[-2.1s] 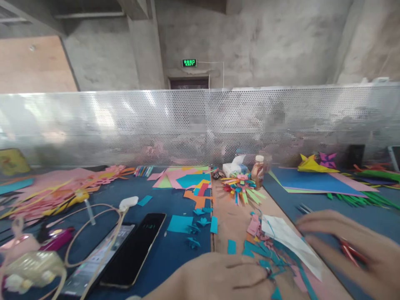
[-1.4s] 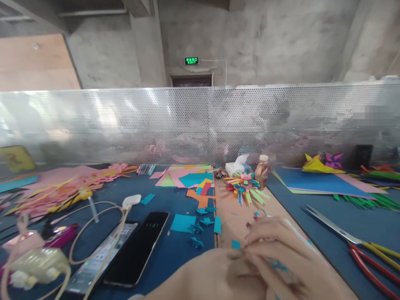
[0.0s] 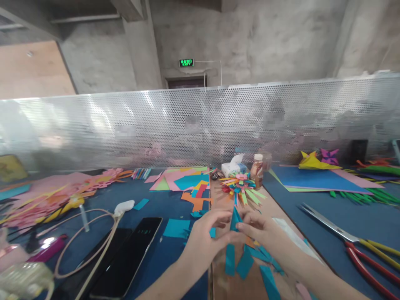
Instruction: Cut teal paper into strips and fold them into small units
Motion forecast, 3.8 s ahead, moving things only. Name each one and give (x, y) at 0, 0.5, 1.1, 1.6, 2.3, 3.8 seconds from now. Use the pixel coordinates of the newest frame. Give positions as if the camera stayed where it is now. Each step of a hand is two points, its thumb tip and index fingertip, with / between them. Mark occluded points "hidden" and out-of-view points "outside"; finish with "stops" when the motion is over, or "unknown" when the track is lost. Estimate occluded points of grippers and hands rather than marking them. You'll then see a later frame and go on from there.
small teal paper square: (235, 220) (229, 220) (229, 226) (227, 222) (231, 228) (231, 229)
left hand: (234, 232)/(234, 216) (228, 220)/(231, 224) (229, 225)/(233, 225) (230, 227)/(233, 225) (237, 237)/(238, 227) (234, 230)/(234, 231)
right hand: (238, 223)/(247, 234) (238, 222)/(245, 232) (236, 228)/(232, 229) (239, 233)/(228, 228) (237, 231)/(235, 225) (234, 226)/(238, 228)

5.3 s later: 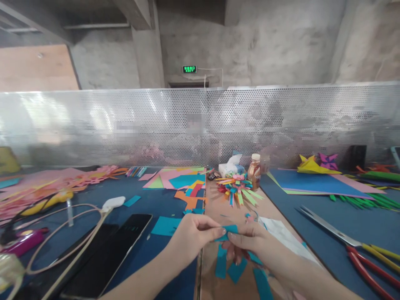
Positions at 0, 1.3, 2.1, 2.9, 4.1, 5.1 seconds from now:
small teal paper square: (227, 232) (228, 230) (223, 224) (225, 230) (219, 222) (219, 222)
left hand: (226, 230)/(226, 235) (224, 228)/(222, 236) (221, 225)/(220, 230) (221, 222)/(217, 228) (227, 231)/(224, 221) (223, 228)/(224, 226)
right hand: (226, 234)/(225, 252) (215, 239)/(216, 250) (228, 222)/(229, 221) (235, 232)/(226, 216) (229, 226)/(225, 229) (226, 224)/(226, 224)

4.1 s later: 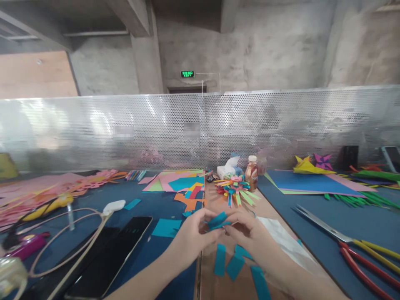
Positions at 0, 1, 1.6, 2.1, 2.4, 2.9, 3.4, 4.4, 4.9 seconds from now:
small teal paper square: (217, 221) (217, 221) (218, 220) (218, 221) (220, 221) (223, 223) (224, 223) (224, 221) (231, 230)
left hand: (225, 229)/(222, 220) (220, 227)/(222, 225) (218, 219)/(218, 218) (218, 219)/(218, 219) (218, 219)/(217, 220) (219, 220)/(220, 223) (221, 223)/(221, 225) (221, 222)/(219, 225) (225, 231)/(222, 234)
right hand: (226, 225)/(222, 228) (223, 222)/(224, 223) (223, 221)/(225, 222) (223, 220)/(224, 221) (224, 220)/(225, 221) (218, 226)/(218, 229) (219, 228)/(220, 235) (221, 224)/(222, 240) (219, 239)/(221, 247)

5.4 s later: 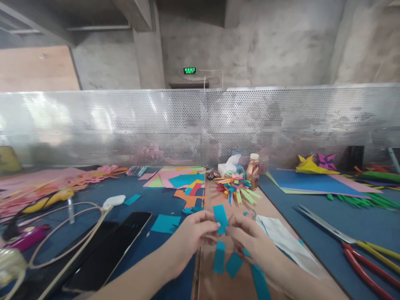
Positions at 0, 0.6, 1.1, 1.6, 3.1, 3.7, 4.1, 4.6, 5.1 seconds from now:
left hand: (221, 224)/(218, 224) (219, 218)/(214, 225) (219, 219)/(218, 220) (217, 220)/(219, 218) (218, 220)/(218, 208) (219, 221)/(218, 220) (219, 224)/(221, 222) (222, 231)/(224, 220) (224, 232)/(226, 219)
right hand: (227, 229)/(232, 235) (223, 235)/(219, 216) (225, 222)/(219, 212) (224, 222)/(221, 218) (223, 225)/(221, 232) (223, 221)/(224, 230) (225, 223)/(223, 229) (226, 220)/(227, 228) (227, 219)/(229, 228)

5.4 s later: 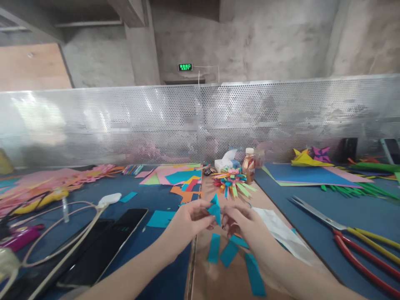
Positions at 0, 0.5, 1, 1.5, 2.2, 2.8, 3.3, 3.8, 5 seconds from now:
small teal paper square: (215, 210) (222, 215) (220, 216) (220, 216) (220, 217) (222, 218) (221, 219) (215, 212) (222, 215)
left hand: (217, 218)/(217, 211) (213, 224)/(220, 217) (217, 222)/(216, 209) (218, 222)/(224, 215) (217, 220)/(221, 217) (222, 223)/(219, 218) (221, 225)/(219, 215) (217, 214)/(217, 209) (220, 211)/(224, 219)
right hand: (223, 205)/(223, 216) (219, 217)/(221, 225) (220, 218)/(220, 224) (222, 222)/(219, 224) (223, 222)/(218, 225) (223, 217)/(221, 221) (222, 218)/(220, 223) (220, 217)/(215, 210) (227, 218)/(226, 223)

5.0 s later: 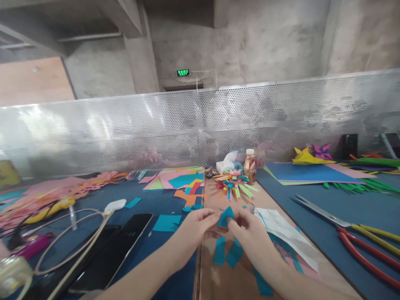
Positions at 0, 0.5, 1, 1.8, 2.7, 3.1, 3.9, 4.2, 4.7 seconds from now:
small teal paper square: (226, 217) (224, 219) (221, 212) (224, 215) (218, 216) (216, 215) (219, 219) stops
left hand: (223, 212)/(228, 220) (223, 215)/(226, 220) (219, 209)/(222, 213) (219, 212)/(227, 213) (217, 213)/(219, 219) (215, 207)/(218, 216) (220, 213)/(224, 216) (222, 215)/(224, 218) (221, 214)/(222, 215)
right hand: (230, 219)/(230, 225) (231, 221)/(229, 225) (226, 220)/(223, 221) (227, 214)/(226, 220) (227, 220)/(221, 220) (230, 229)/(217, 220) (228, 211)/(224, 211) (223, 214)/(221, 223) (222, 214)/(226, 230)

